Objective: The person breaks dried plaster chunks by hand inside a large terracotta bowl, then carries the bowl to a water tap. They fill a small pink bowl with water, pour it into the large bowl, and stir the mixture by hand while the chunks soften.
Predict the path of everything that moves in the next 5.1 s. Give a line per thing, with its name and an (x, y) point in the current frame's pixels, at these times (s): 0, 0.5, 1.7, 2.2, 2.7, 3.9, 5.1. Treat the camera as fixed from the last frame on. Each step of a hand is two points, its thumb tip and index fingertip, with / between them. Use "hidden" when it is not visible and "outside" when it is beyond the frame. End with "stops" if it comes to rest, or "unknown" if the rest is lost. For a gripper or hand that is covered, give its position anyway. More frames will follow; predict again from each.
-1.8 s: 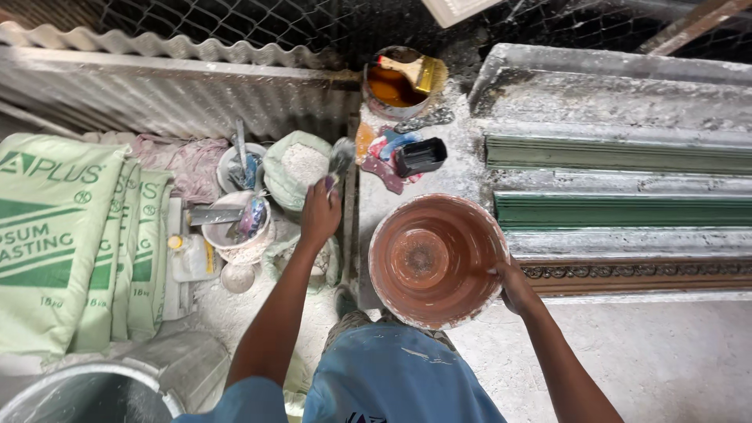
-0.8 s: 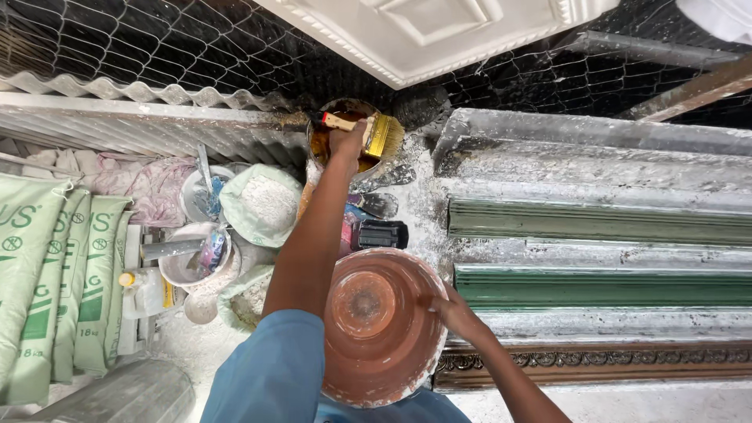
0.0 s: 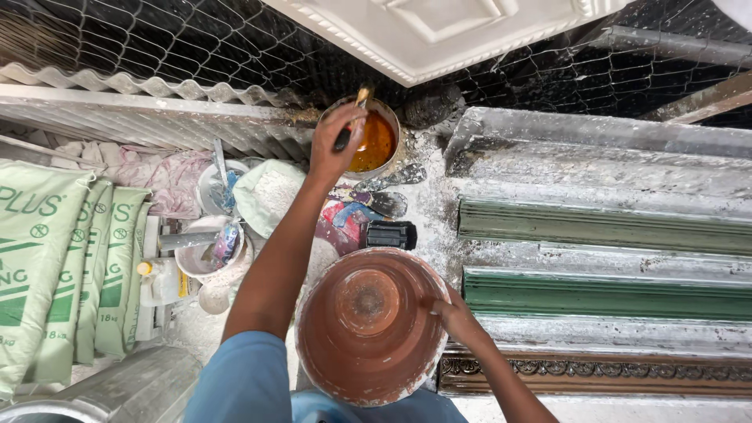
large terracotta bowl: (371, 325) (377, 298) (366, 294) (365, 291) (362, 290) (360, 295) (381, 300)
wide yellow paintbrush: (355, 115) (305, 116) hidden (335, 359) hidden hidden (366, 314)
left hand: (361, 121)/(362, 107) (297, 107)/(292, 93) (363, 288)/(365, 282) (360, 339)/(357, 327) (391, 305)/(393, 293) (369, 288)/(375, 282) (367, 307)/(356, 300)
right hand: (431, 301)/(429, 283) (434, 288)/(425, 289) (400, 357)/(424, 319) (388, 357)/(424, 317) (393, 360)/(420, 315) (392, 356)/(417, 301) (423, 359)/(449, 308)

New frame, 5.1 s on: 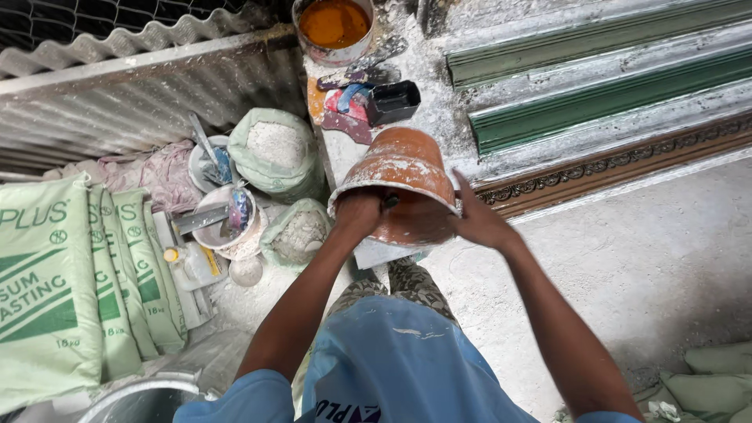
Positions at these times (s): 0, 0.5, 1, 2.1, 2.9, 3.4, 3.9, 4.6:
large terracotta bowl: (396, 188) (394, 196) (382, 191) (388, 194) (387, 193) (388, 192) (382, 194) (367, 184)
wide yellow paintbrush: (387, 202) hidden hidden hidden (385, 201) (396, 240) (387, 238) (402, 205)
left hand: (385, 207)/(373, 207) (392, 204)/(390, 196) (366, 222)/(360, 200) (387, 232)/(386, 214) (406, 203)/(394, 182) (408, 235)/(404, 220) (416, 237)/(408, 218) (400, 198)/(405, 186)
right hand: (451, 221)/(459, 172) (428, 252)/(445, 214) (415, 241)/(437, 204) (424, 244)/(431, 218) (419, 248)/(436, 212) (418, 246)/(426, 223) (418, 235)/(430, 212) (395, 152)/(385, 132)

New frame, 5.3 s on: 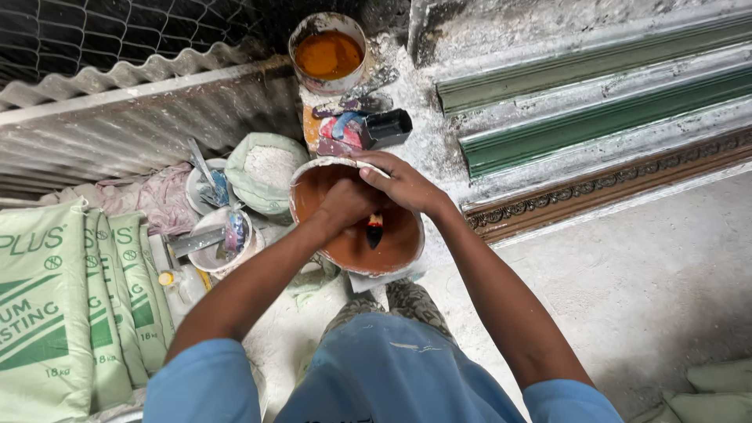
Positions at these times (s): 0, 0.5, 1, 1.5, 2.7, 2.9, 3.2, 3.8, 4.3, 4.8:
large terracotta bowl: (357, 216) (354, 215) (353, 215) (354, 216) (358, 207) (365, 207) (408, 216) (415, 251) (477, 251) (654, 279)
wide yellow paintbrush: (375, 220) (370, 215) (377, 210) (374, 227) (388, 218) (349, 170) (299, 113) (345, 56) (361, 46) hidden
left hand: (376, 204)/(385, 200) (367, 204)/(364, 198) (389, 212)/(389, 192) (375, 213)/(389, 209) (390, 244)/(372, 241) (369, 176)/(365, 167) (314, 121)/(318, 116) (349, 55)/(352, 57) (449, 128)/(455, 131) (644, 218)/(626, 218)
right hand: (362, 172)/(351, 158) (350, 171)/(340, 157) (357, 171)/(349, 156) (354, 174)/(346, 159) (385, 153)/(375, 143) (407, 165)/(396, 151) (450, 219)/(459, 211) (460, 271)/(447, 274) (524, 286)/(520, 276) (683, 328)/(674, 314)

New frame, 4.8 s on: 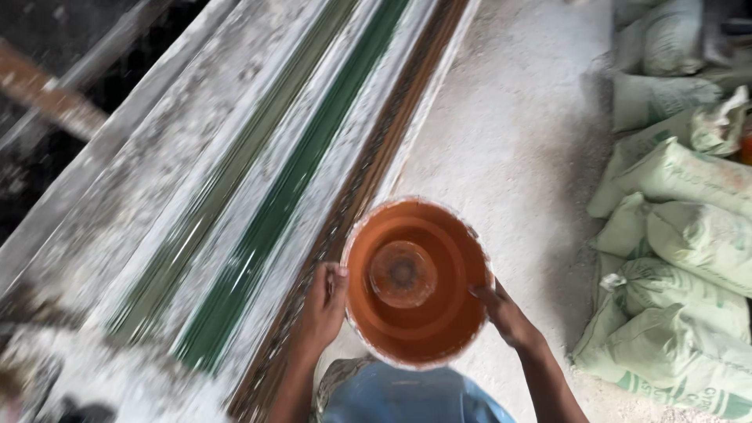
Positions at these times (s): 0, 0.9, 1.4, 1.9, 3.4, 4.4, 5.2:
large terracotta bowl: (416, 282) (585, 42) outside outside outside outside outside
left hand: (343, 269)/(343, 270) outside outside outside outside outside outside
right hand: (475, 288)/(471, 269) (646, 55)/(640, 54) outside outside outside outside outside

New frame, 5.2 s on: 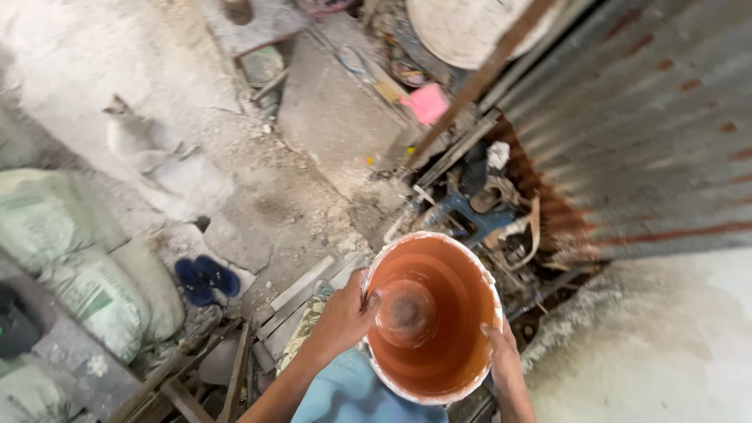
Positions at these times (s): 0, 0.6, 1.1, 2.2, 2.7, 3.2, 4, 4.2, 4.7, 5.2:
large terracotta bowl: (431, 317) (370, 283) (371, 261) (313, 211) (333, 205) stops
small pink dipper bowl: (427, 103) (427, 103) (427, 103) (427, 103) (427, 103) (364, 133) (401, 218) stops
left hand: (378, 294)/(367, 273) (324, 307)/(315, 285) (333, 299)/(318, 281) (313, 231)/(306, 234) (410, 149)/(411, 138) (394, 138)/(395, 135) (390, 231)/(384, 235) stops
right hand: (486, 327)/(482, 305) (430, 272)/(424, 251) (424, 250)/(418, 236) (355, 238)/(356, 233) (404, 237)/(398, 229) (411, 237)/(408, 223) (414, 213)/(415, 207) (418, 211)/(417, 208) (424, 219)/(419, 209) (423, 219)/(417, 209)

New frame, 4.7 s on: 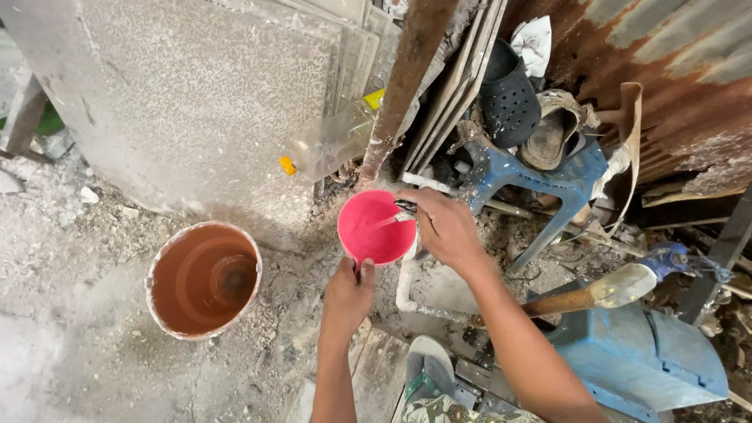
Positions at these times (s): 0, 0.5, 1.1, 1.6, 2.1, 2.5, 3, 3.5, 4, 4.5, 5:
left hand: (368, 259)/(361, 272) (369, 257)/(359, 271) (364, 255)/(355, 273) (364, 255)/(356, 275) (363, 255)/(356, 275) (362, 256)/(356, 276) (363, 255)/(357, 275) (365, 254)/(358, 277) (373, 243)/(364, 256) (365, 257)/(356, 266) (358, 255)/(346, 269)
right hand: (422, 209)/(401, 193) (420, 211)/(397, 194) (419, 213)/(398, 196) (420, 214)/(398, 197) (421, 214)/(399, 197) (421, 213)/(399, 198) (420, 215)/(398, 198) (420, 216)/(398, 200) (416, 221)/(397, 205) (415, 227)/(396, 209) (415, 228)/(396, 212)

